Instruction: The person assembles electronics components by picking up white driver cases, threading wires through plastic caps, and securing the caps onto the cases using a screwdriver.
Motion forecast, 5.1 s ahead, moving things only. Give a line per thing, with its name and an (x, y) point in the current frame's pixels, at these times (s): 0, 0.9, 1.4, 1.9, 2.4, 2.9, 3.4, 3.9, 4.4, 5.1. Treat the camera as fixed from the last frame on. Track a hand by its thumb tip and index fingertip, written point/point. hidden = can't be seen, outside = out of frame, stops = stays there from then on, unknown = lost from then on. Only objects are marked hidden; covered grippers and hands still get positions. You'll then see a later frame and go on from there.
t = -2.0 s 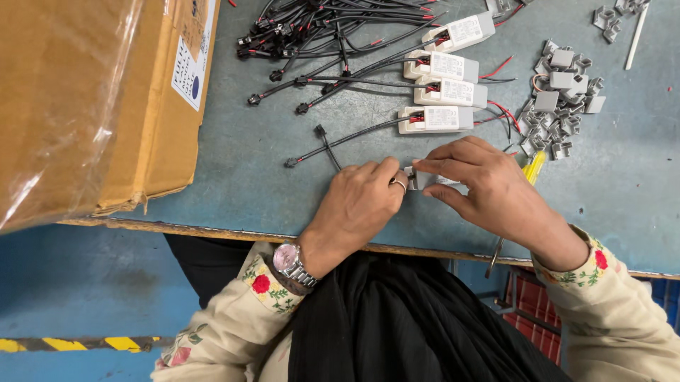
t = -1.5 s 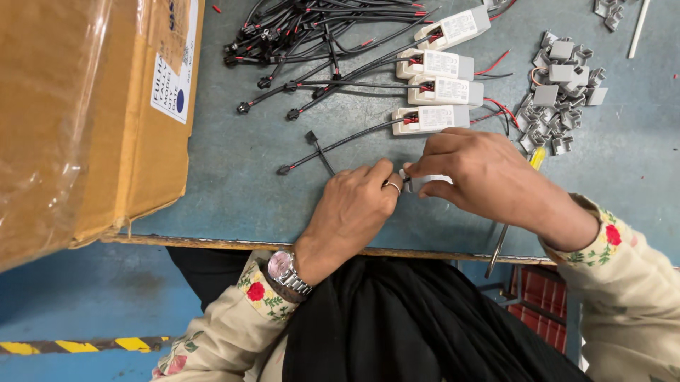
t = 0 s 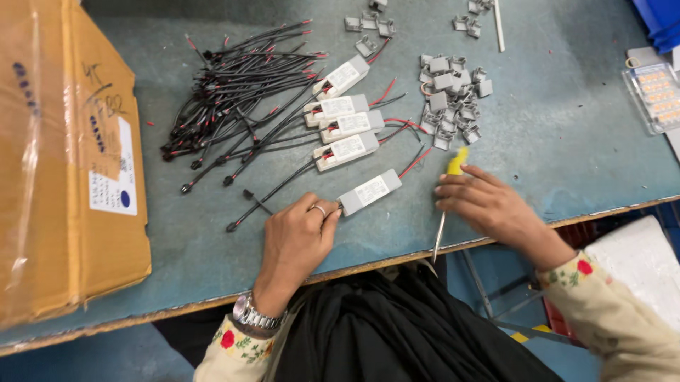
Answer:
white driver case with wires: (370, 192) (366, 190) (360, 194) (371, 187) (356, 200) (370, 195) (306, 208) hidden hidden hidden
white driver case with wires: (346, 151) (346, 151) (346, 151) (346, 151) (346, 151) (346, 151) (346, 151) (346, 151) (373, 170) (374, 163)
yellow-handled screwdriver: (447, 202) (433, 162) (389, 157) (462, 190) (390, 172) (426, 165) (554, 50) (513, 63) (470, 74) (396, 142)
left hand: (338, 212)/(335, 211) (336, 206)/(333, 206) (337, 207)/(333, 208) (338, 205)/(334, 205) (339, 205)/(331, 210) (352, 213)/(342, 189) (318, 254)/(277, 222) (335, 202)/(317, 173) (357, 183)/(356, 156) (360, 181)/(350, 164)
right hand: (459, 205)/(444, 200) (418, 167)/(402, 190) (415, 163)/(397, 186) (522, 192)/(468, 206) (415, 181)/(395, 196) (443, 171)/(416, 190) (569, 51)/(523, 72) (520, 69)/(482, 90) (449, 96)/(455, 100) (393, 149)/(383, 131)

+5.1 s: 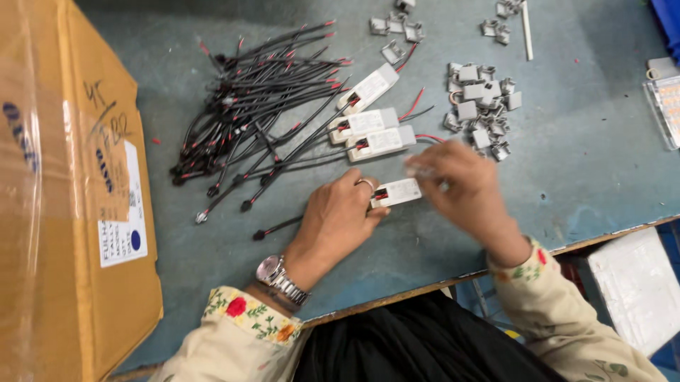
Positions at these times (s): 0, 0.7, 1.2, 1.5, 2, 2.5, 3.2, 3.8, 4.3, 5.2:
white driver case with wires: (399, 192) (394, 192) (389, 195) (387, 197) (382, 201) (388, 197) (385, 200) (397, 193) (400, 193) (393, 189)
yellow-handled screwdriver: (430, 175) (407, 162) (412, 223) (438, 205) (435, 192) (410, 185) (405, 195) (522, 157) (526, 193) (450, 144)
grey plastic cap: hidden hidden (389, 197) (386, 192) (391, 195) (375, 197) (370, 198) (378, 195) stops
left hand: (384, 212)/(373, 193) (385, 206)/(375, 181) (400, 208)/(389, 189) (397, 208)/(392, 161) (370, 192)/(372, 162) (355, 202)/(350, 201) (349, 207)/(348, 205) (358, 207)/(345, 203) stops
right hand: (422, 178)/(414, 160) (401, 166)/(397, 145) (388, 202)/(391, 190) (401, 216)/(391, 191) (399, 210)/(400, 193) (385, 211)/(377, 186) (384, 211)/(378, 195) (458, 163)/(469, 156) (436, 193)/(466, 197) (410, 143)/(405, 156)

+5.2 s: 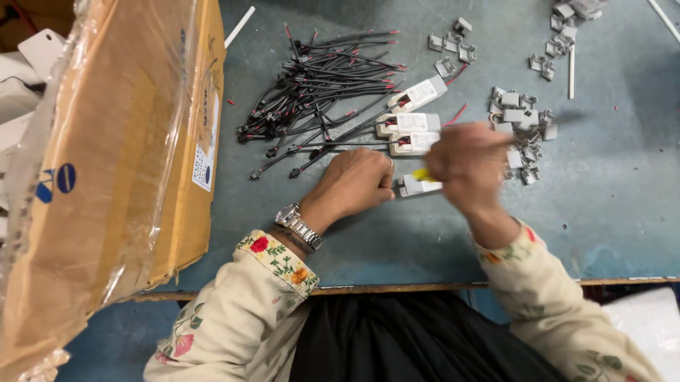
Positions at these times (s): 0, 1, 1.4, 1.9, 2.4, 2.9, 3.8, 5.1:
white driver case with wires: (425, 185) (451, 156) hidden hidden hidden hidden hidden hidden
white driver case with wires: (416, 143) (416, 143) (416, 143) (431, 143) (420, 169) (420, 176) (438, 186) (431, 188)
white driver case with wires: (408, 124) (408, 124) (408, 124) (418, 123) (418, 112) (414, 122) stops
yellow-handled screwdriver: (489, 146) (576, 141) (584, 135) (468, 151) (465, 160) (515, 107) (491, 152) (444, 177)
grey plastic cap: (410, 186) (417, 162) hidden hidden hidden hidden hidden hidden
grey plastic cap: hidden hidden hidden hidden hidden (486, 125) (460, 157) (417, 188)
left hand: (388, 194)/(378, 189) (421, 182)/(417, 142) (239, 31)/outside (393, 147)/(390, 122) (413, 176)/(412, 141) (399, 187)/(402, 162) (401, 179)/(398, 179) (404, 181)/(398, 180)
right hand: (455, 138)/(446, 153) (616, 113)/(572, 142) (590, 113)/(542, 136) (447, 161)/(451, 133) (451, 167)/(447, 147) (490, 127)/(496, 112) (452, 170)/(456, 145) (426, 199)/(428, 181)

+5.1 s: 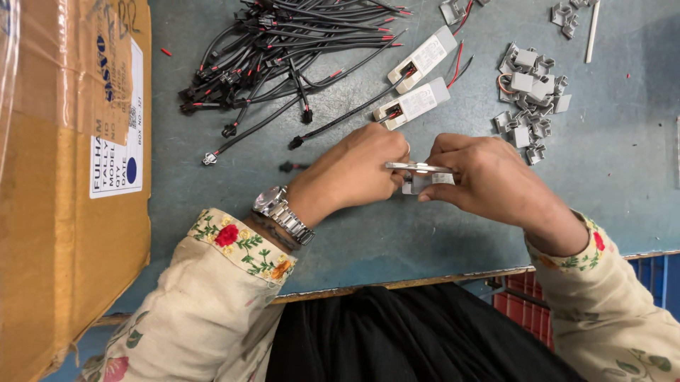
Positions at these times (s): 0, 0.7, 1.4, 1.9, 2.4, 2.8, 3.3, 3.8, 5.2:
white driver case with wires: (430, 184) (436, 175) (439, 176) (426, 175) (438, 171) (432, 181) (441, 172) (440, 169) (453, 209)
yellow-handled screwdriver: (446, 170) (474, 164) (566, 175) (525, 183) (555, 107) (537, 42) (520, 47) (505, 62) (487, 58)
grey plastic cap: (414, 183) (417, 175) (419, 176) (416, 174) (414, 174) (405, 184) (414, 170) (413, 166) (425, 206)
left hand: (398, 173)/(390, 171) (400, 179)/(390, 176) (401, 181)/(390, 179) (401, 180)/(392, 177) (397, 179)/(390, 176) (389, 187)/(383, 179) (416, 193)/(408, 154) (412, 189)/(406, 154) (442, 221)/(422, 191)
right hand: (425, 196)/(427, 174) (449, 177)/(442, 158) (557, 152)/(503, 175) (526, 162)/(485, 200) (550, 77)/(503, 130) (564, 38)/(500, 65) (529, 44)/(490, 66) (506, 49)/(478, 80) (473, 55)/(459, 87)

